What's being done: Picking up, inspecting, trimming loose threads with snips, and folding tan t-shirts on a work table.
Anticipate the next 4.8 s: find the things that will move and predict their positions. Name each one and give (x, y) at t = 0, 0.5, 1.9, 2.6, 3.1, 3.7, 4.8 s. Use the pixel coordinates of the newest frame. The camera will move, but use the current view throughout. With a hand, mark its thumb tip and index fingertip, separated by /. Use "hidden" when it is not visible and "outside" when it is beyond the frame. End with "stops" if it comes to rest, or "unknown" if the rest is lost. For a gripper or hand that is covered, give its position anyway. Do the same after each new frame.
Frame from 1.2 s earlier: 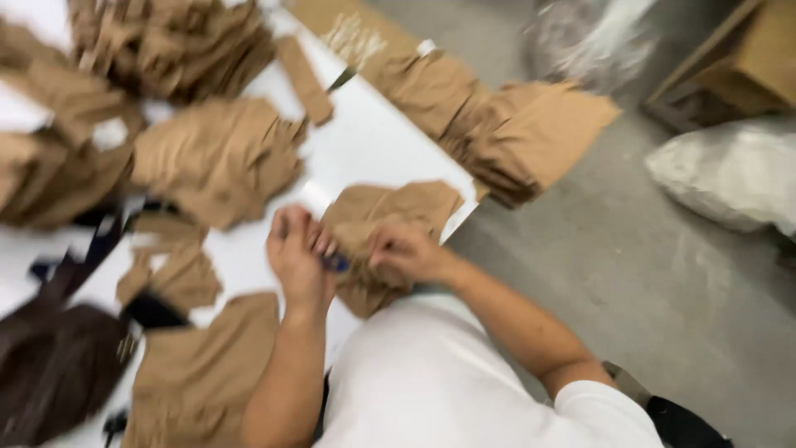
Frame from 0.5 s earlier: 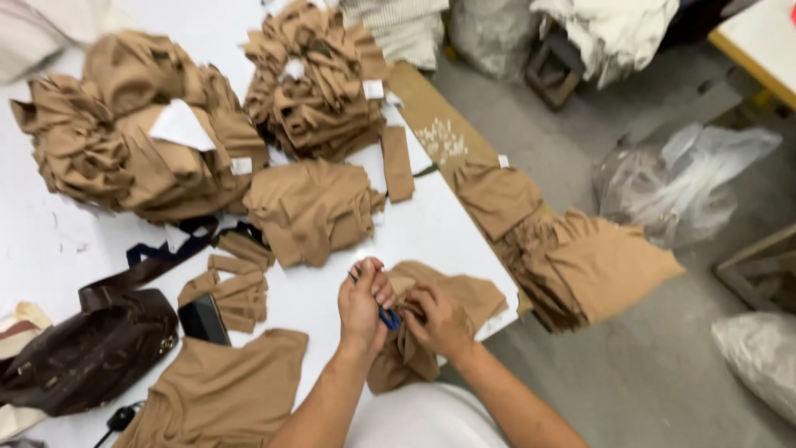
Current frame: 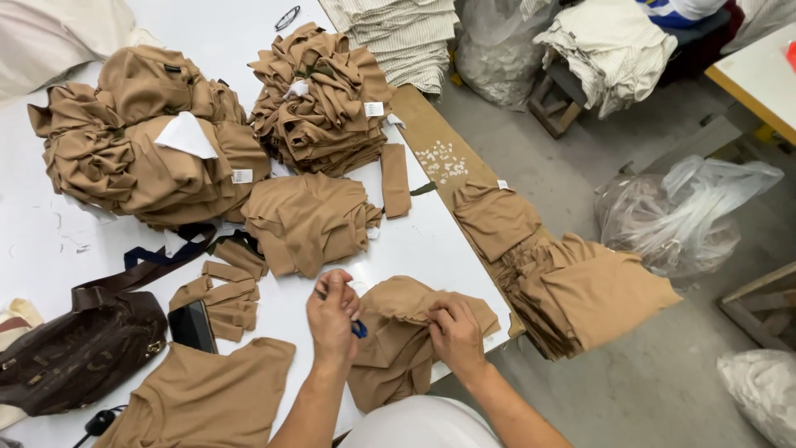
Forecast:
tan t-shirt: (404, 339) (406, 332) (426, 323) (417, 322) (424, 325) (421, 328) (407, 342)
blue thread snips: (354, 325) hidden (393, 347) (385, 350) (380, 352) hidden hidden
left hand: (333, 272)/(344, 282) (353, 306)/(358, 314) (384, 304)/(401, 321) (393, 307)/(407, 320) (349, 311)/(367, 326) (401, 301)/(396, 315) (405, 340)/(397, 336)
right hand: (439, 315)/(434, 315) (439, 323)/(437, 320) (472, 285)/(463, 295) (432, 318)/(441, 298) (467, 306)/(465, 300) (462, 322)/(451, 304) (418, 320)/(418, 319)

